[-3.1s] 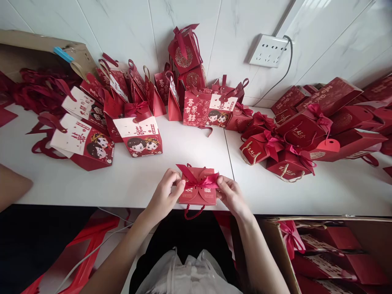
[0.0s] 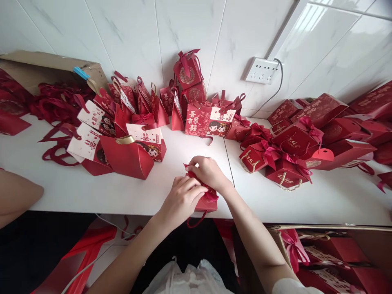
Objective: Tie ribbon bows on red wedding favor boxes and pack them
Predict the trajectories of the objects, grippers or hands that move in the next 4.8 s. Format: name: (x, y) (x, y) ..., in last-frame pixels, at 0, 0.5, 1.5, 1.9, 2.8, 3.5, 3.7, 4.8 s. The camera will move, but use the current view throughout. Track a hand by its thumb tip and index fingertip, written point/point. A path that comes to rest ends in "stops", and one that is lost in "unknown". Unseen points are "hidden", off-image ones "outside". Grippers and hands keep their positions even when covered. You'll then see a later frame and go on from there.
small red favor box with ribbon bow: (206, 198) (200, 193) (201, 193) (201, 193) (199, 194) (205, 185) stops
left hand: (202, 190)/(207, 192) (188, 186)/(177, 198) (188, 187)/(178, 196) (186, 186)/(181, 191) (196, 169)/(196, 171) (171, 206)/(164, 214) (180, 174)/(177, 181) (192, 290)/(190, 292)
right hand: (188, 166)/(189, 170) (211, 197)/(223, 210) (216, 185)/(221, 196) (224, 185)/(219, 186) (208, 167)/(206, 165) (230, 189)/(234, 177) (201, 208)/(227, 174) (212, 207)/(224, 167)

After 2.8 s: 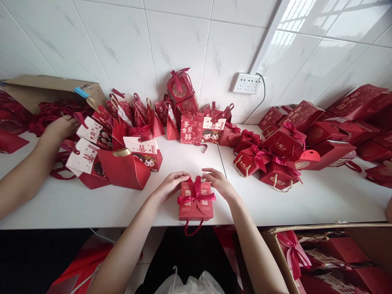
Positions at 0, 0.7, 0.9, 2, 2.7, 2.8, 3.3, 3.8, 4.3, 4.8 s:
small red favor box with ribbon bow: (196, 201) (201, 192) (201, 192) (203, 192) (212, 194) (215, 198) (218, 220) (217, 230) (225, 240) (228, 247)
left hand: (191, 177)/(192, 179) (168, 215)/(162, 223) (176, 182)/(174, 189) outside (198, 189)/(194, 178) (203, 188)/(198, 187) (191, 207)/(192, 212) (200, 226)/(197, 234) (235, 289)/outside outside
right hand: (203, 174)/(202, 172) (225, 195)/(228, 182) (198, 215)/(222, 180) (208, 214)/(218, 173) (223, 218)/(234, 175) (227, 223)/(239, 178) (230, 244)/(245, 203) (228, 251)/(244, 212) (229, 268)/(259, 224) (236, 284)/(268, 232)

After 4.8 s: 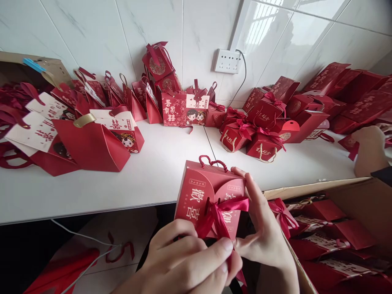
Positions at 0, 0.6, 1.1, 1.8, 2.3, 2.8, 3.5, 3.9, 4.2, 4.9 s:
small red favor box with ribbon bow: (210, 202) (239, 183) (350, 260) (363, 289) (298, 240) (303, 250) hidden hidden hidden hidden
red tapered gift box with gold strap handle: (92, 147) (92, 147) (92, 147) (92, 147) (92, 147) (92, 147) (102, 153) (116, 166) (157, 150) (169, 142)
left hand: (212, 247)/(240, 261) (183, 168)/(180, 175) (271, 221)/(278, 210) (269, 215)/(277, 211) (267, 216)/(276, 213) (261, 211)/(273, 200) (103, 129)/(75, 114) (97, 152)/(92, 145) (148, 137)/(141, 126) (160, 128)/(163, 119)
right hand: (221, 239)/(250, 174) (248, 214)/(294, 171) outside/(335, 254) outside (316, 269)/(322, 251) (345, 291)/(327, 263) (171, 163)/(168, 163) (135, 136)/(135, 137) (139, 131)/(132, 124) (163, 105)/(168, 108)

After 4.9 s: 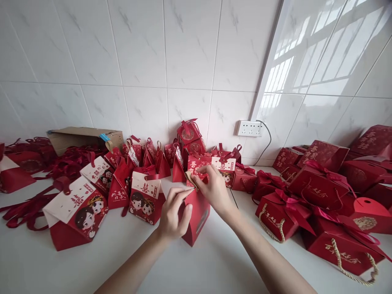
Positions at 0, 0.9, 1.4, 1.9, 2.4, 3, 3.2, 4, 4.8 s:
red tapered gift box with gold strap handle: (195, 216) (197, 222) (195, 226) (196, 226) (197, 227) (197, 228) (196, 227) (198, 226) (198, 230)
left hand: (188, 203)/(193, 191) (191, 194)/(192, 195) (192, 200)/(202, 195) (194, 202)/(203, 194) (196, 199)/(202, 194) (195, 199)/(198, 188) (196, 200)/(195, 185) (196, 202)/(195, 198) (197, 201)/(203, 202)
right hand: (194, 174)/(199, 177) (192, 186)/(196, 190) (205, 196)/(203, 200) (205, 200)/(206, 205) (207, 202)/(207, 205) (206, 200)/(207, 204) (206, 200)/(207, 204) (206, 202)/(208, 208) (208, 203)/(208, 208)

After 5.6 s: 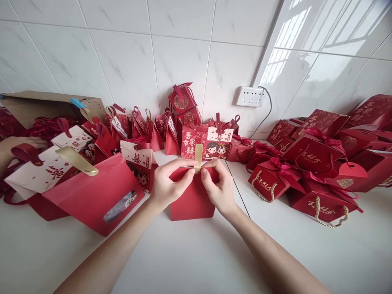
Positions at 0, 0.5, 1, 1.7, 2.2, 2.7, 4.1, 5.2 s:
red tapered gift box with gold strap handle: (192, 194) (192, 193) (217, 169) (217, 168) (198, 162) hidden (193, 195) (226, 172)
left hand: (192, 167)/(197, 164) (192, 167)/(195, 164) (200, 168)/(190, 153) (201, 182)/(194, 151) (173, 147)/(182, 154) (185, 166)/(189, 173) (189, 157)/(189, 164) (211, 200)/(203, 161)
right hand: (204, 168)/(204, 174) (202, 168)/(204, 174) (240, 156)/(235, 161) (243, 155)/(234, 152) (226, 154)/(221, 158) unknown

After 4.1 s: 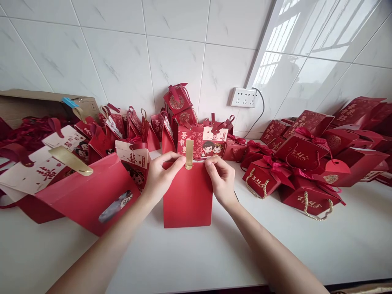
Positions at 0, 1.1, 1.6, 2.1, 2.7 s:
red tapered gift box with gold strap handle: (188, 194) (220, 172) (223, 224) hidden hidden
left hand: (184, 158)/(184, 165) (206, 198)/(198, 162) (198, 208)/(198, 207) (221, 210)/(215, 216) unknown
right hand: (207, 161)/(206, 172) (253, 167)/(248, 170) (259, 225)/(248, 219) unknown

